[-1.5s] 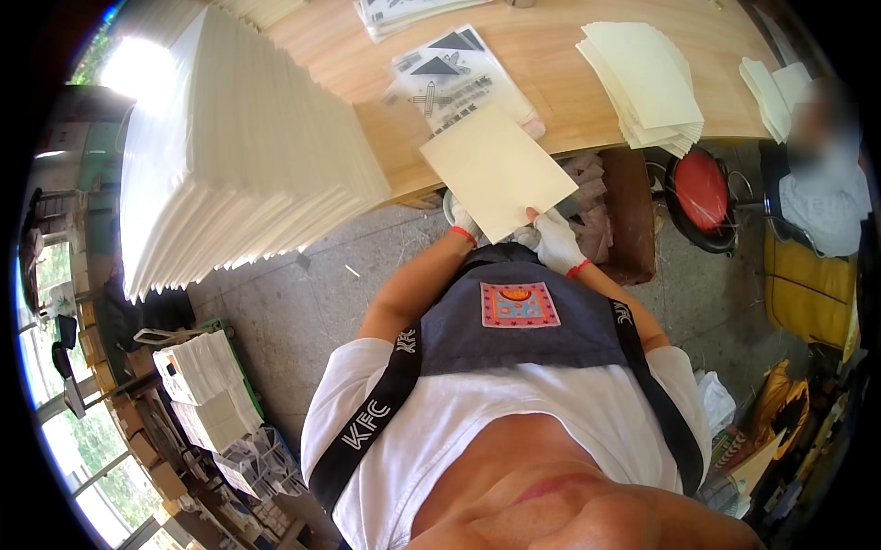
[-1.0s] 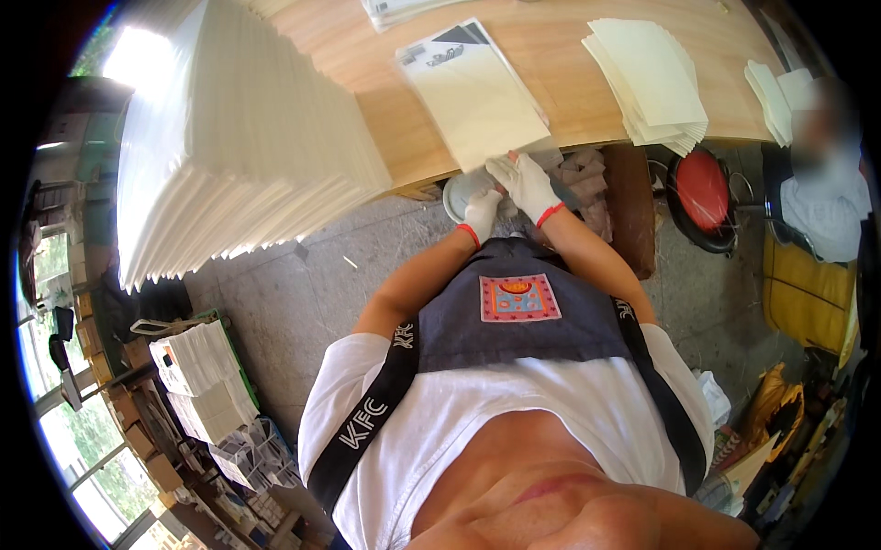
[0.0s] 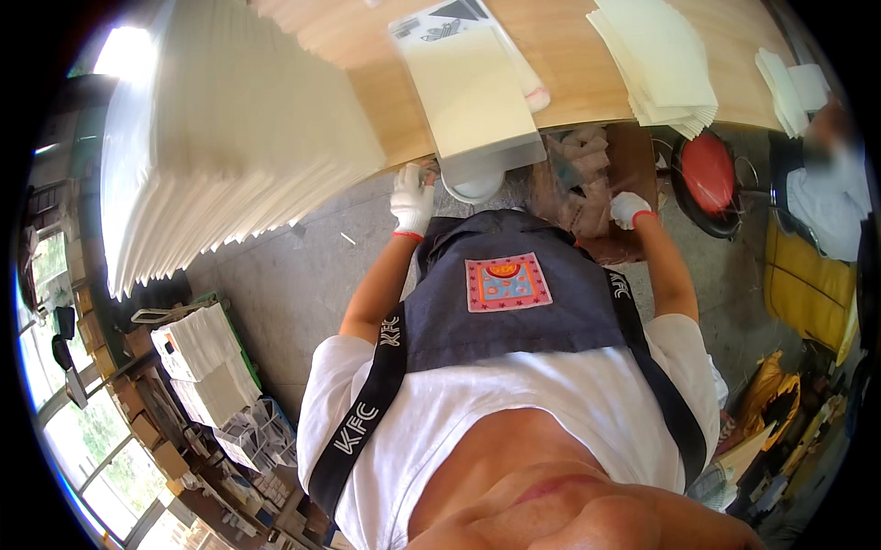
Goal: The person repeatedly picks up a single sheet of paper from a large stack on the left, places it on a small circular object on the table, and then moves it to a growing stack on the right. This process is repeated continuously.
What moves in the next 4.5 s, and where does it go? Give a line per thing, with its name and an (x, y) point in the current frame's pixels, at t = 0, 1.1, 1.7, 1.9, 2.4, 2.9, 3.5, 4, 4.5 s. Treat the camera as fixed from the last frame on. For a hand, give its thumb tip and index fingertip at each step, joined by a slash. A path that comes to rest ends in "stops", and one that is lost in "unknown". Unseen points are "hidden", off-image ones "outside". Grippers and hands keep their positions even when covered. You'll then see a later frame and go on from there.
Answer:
cream paper sheets: (468, 92) (429, 79) (114, 166) stops
clear printed plastic bag: (469, 99) (429, 79) (114, 166) stops
cream paper sheets: (661, 51) (661, 51) (661, 51) (661, 51) (667, 49) (677, 83) (544, 130) (525, 124) (500, 116)
clear printed plastic bag: (464, 72) (464, 72) (464, 72) (464, 72) (464, 72) (473, 65) (456, 58) (445, 55) (468, 75)
left hand: (432, 179)/(425, 168) (394, 154)/(380, 161) (151, 294)/(148, 262) (305, 245)/(304, 235) (477, 128)/(470, 106) (452, 109)/(457, 93) (437, 111)/(446, 99) (453, 115)/(443, 98) (502, 160)/(507, 150)
right hand: (612, 211)/(615, 214) (517, 111)/(499, 119) (258, 69)/(297, 106) (528, 83)/(520, 97) (670, 97)/(664, 100) (686, 137)/(688, 125) (595, 161)/(589, 153) (566, 167)/(564, 164) (533, 162)/(527, 154)

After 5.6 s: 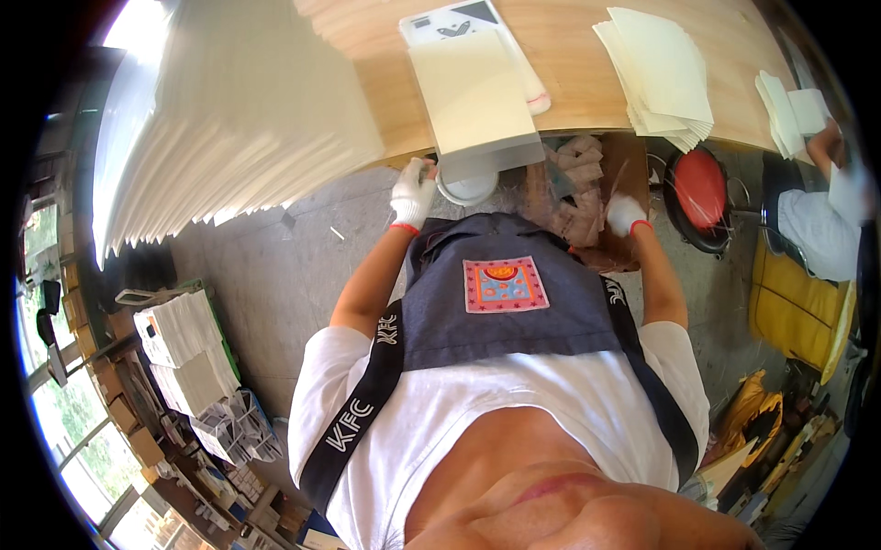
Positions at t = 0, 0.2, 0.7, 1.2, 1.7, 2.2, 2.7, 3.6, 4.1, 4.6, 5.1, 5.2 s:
cream paper sheets: (471, 91) (464, 92) (461, 109) (375, 43) (129, 121) (121, 128) stops
clear printed plastic bag: (472, 99) (467, 99) (461, 109) (374, 44) (132, 119) (121, 128) stops
cream paper sheets: (662, 63) (662, 63) (662, 63) (662, 63) (662, 63) (661, 67) (653, 76) (531, 147) (524, 138) (511, 139) (485, 144) (490, 143)
clear printed plastic bag: (515, 66) (515, 66) (515, 66) (515, 66) (515, 66) (515, 66) (478, 64) (473, 53) (468, 54) (446, 78) (424, 86) (423, 87)
left hand: (434, 173)/(432, 164) (443, 168)/(444, 162) (421, 166)/(420, 166) (326, 176)/(305, 177) (104, 267)/(94, 245) (424, 190)/(419, 171) (447, 108)/(451, 95) (439, 109)/(450, 98) (441, 112)/(445, 93) (496, 125)/(500, 114) (479, 144)/(481, 136) (480, 148)/(482, 139)
right hand: (616, 191)/(618, 189) (564, 168)/(564, 150) (534, 130)/(534, 141) (481, 89)/(464, 95) (236, 39)/(240, 71) (657, 116)/(649, 115) (657, 119)/(649, 121) (579, 178)/(575, 171) (565, 174)/(563, 167) (551, 180)/(546, 170) (531, 187)/(526, 177) (535, 188)/(531, 175)

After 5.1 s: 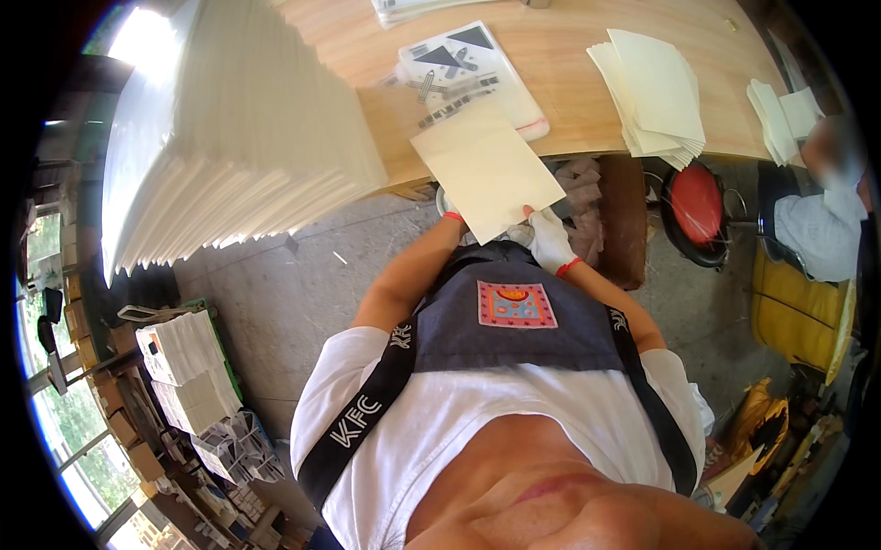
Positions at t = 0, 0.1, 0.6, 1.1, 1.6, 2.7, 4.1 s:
cream paper sheets: (487, 170) (493, 170) (468, 110) (462, 111) (462, 122) (435, 101) (128, 140)
clear printed plastic bag: (429, 113) (430, 114) (468, 113) (465, 118) (464, 128) (437, 101) (128, 140)
left hand: (482, 170)/(484, 162) (482, 174)/(485, 165) (491, 189)/(496, 185) (441, 196)/(449, 191) (429, 205)/(429, 198) (412, 186)/(392, 186) (471, 142)/(472, 123)
right hand: (532, 213)/(527, 203) (536, 214)/(532, 201) (510, 161)/(497, 156) (464, 193)/(465, 191) (614, 211)/(615, 210) (496, 133)/(476, 135) (652, 125)/(645, 126)

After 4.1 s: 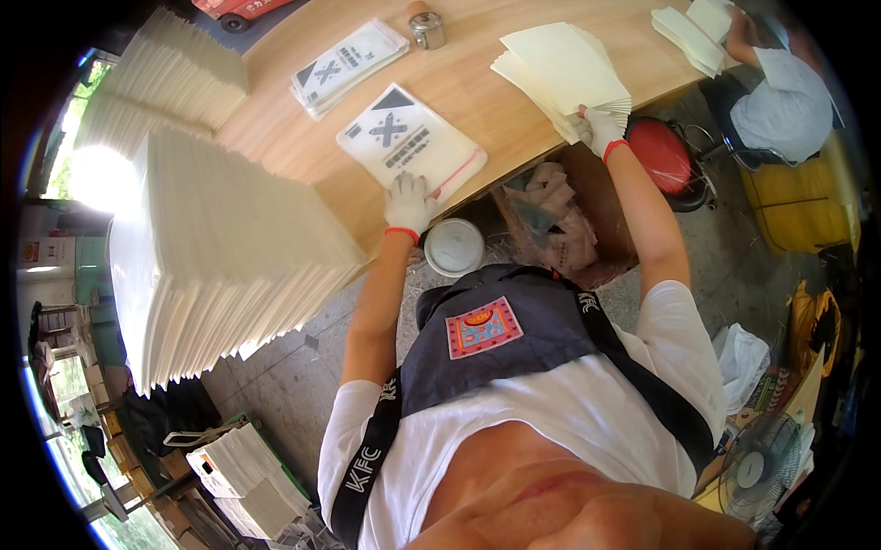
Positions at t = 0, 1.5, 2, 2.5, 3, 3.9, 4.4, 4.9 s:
cream paper sheets: (571, 69) (476, 192) (455, 194) (443, 198) (448, 188) (444, 200) (444, 199) (418, 167)
clear printed plastic bag: (412, 144) (397, 143) (403, 159) (383, 180) (402, 159) (400, 173) (400, 180) (418, 169)
left hand: (430, 194)/(424, 177) (406, 196)/(396, 178) (443, 213)/(462, 202) (428, 230)/(442, 216) (448, 229)/(452, 220) (421, 231)/(435, 215) (454, 227)/(462, 218) (452, 235)/(455, 228)
right hand: (583, 108)/(578, 112) (519, 220)/(517, 217) (491, 226)/(485, 222) (493, 224)/(485, 218) (491, 225)/(481, 215) (490, 237)/(479, 228) (487, 241)/(475, 232) (466, 201)/(456, 199)

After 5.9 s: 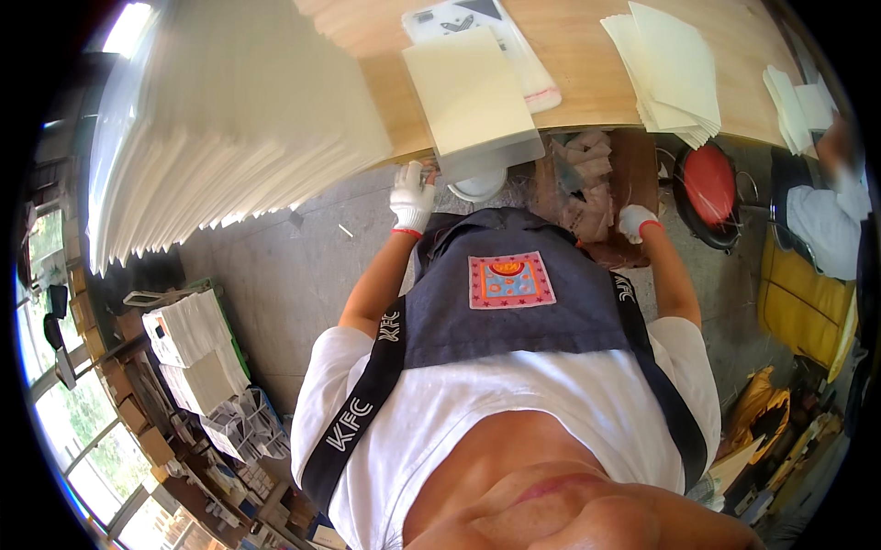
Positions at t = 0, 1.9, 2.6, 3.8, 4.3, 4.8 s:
cream paper sheets: (468, 91) (105, 122) (107, 133) stops
clear printed plastic bag: (469, 98) (105, 122) (107, 133) stops
cream paper sheets: (676, 60) (676, 60) (676, 60) (661, 97) (535, 135) (529, 129)
clear printed plastic bag: (518, 58) (518, 58) (518, 58) (472, 60) (466, 52) (462, 49)
left hand: (432, 178)/(431, 167) (90, 258)/(91, 203) (313, 237)/(307, 228) (446, 95)/(457, 85) (435, 101)/(448, 88) (436, 102)/(449, 84)

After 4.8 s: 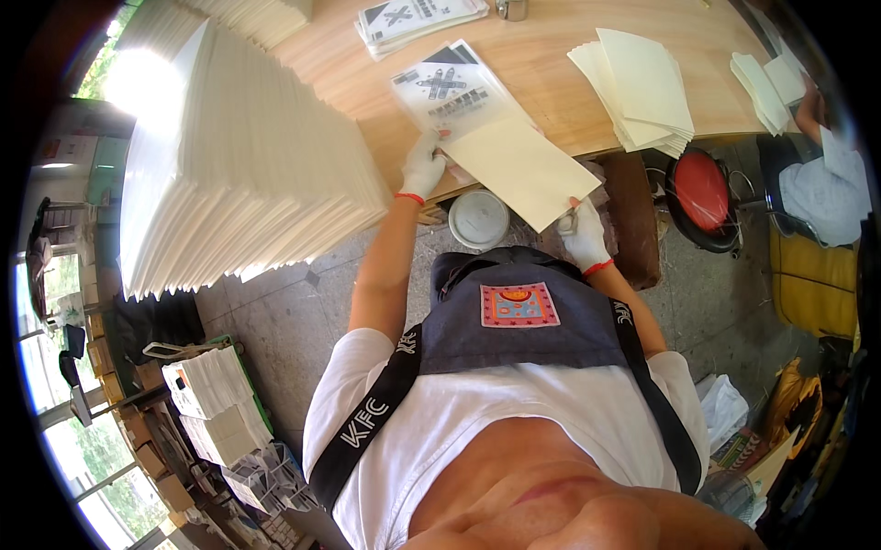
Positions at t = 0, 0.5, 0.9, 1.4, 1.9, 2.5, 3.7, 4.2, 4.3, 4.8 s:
cream paper sheets: (520, 170) (506, 172) (495, 181) (485, 149) (466, 130) (470, 132) (417, 101) (156, 163) (155, 150) (155, 150)
clear printed plastic bag: (454, 102) (439, 115) (432, 128) (466, 124) (469, 136) (473, 139) (418, 101) (157, 163) (155, 150) (155, 150)
left hand: (435, 154)/(446, 136) (491, 147)/(493, 131) (486, 182)/(493, 169) (504, 205)/(507, 195) (453, 209)/(459, 207) (443, 214)/(439, 205) (394, 206)/(375, 207) (133, 282)/(121, 261) (149, 288)/(128, 276) (429, 243)/(430, 229)
right hand: (570, 198)/(567, 194) (553, 206)/(547, 198) (546, 221)/(540, 209) (525, 192)/(520, 188) (486, 197)/(480, 195) (627, 220)/(630, 218) (489, 140)/(469, 142) (221, 111)/(224, 128) (269, 78)/(266, 99) (629, 118)/(622, 124)

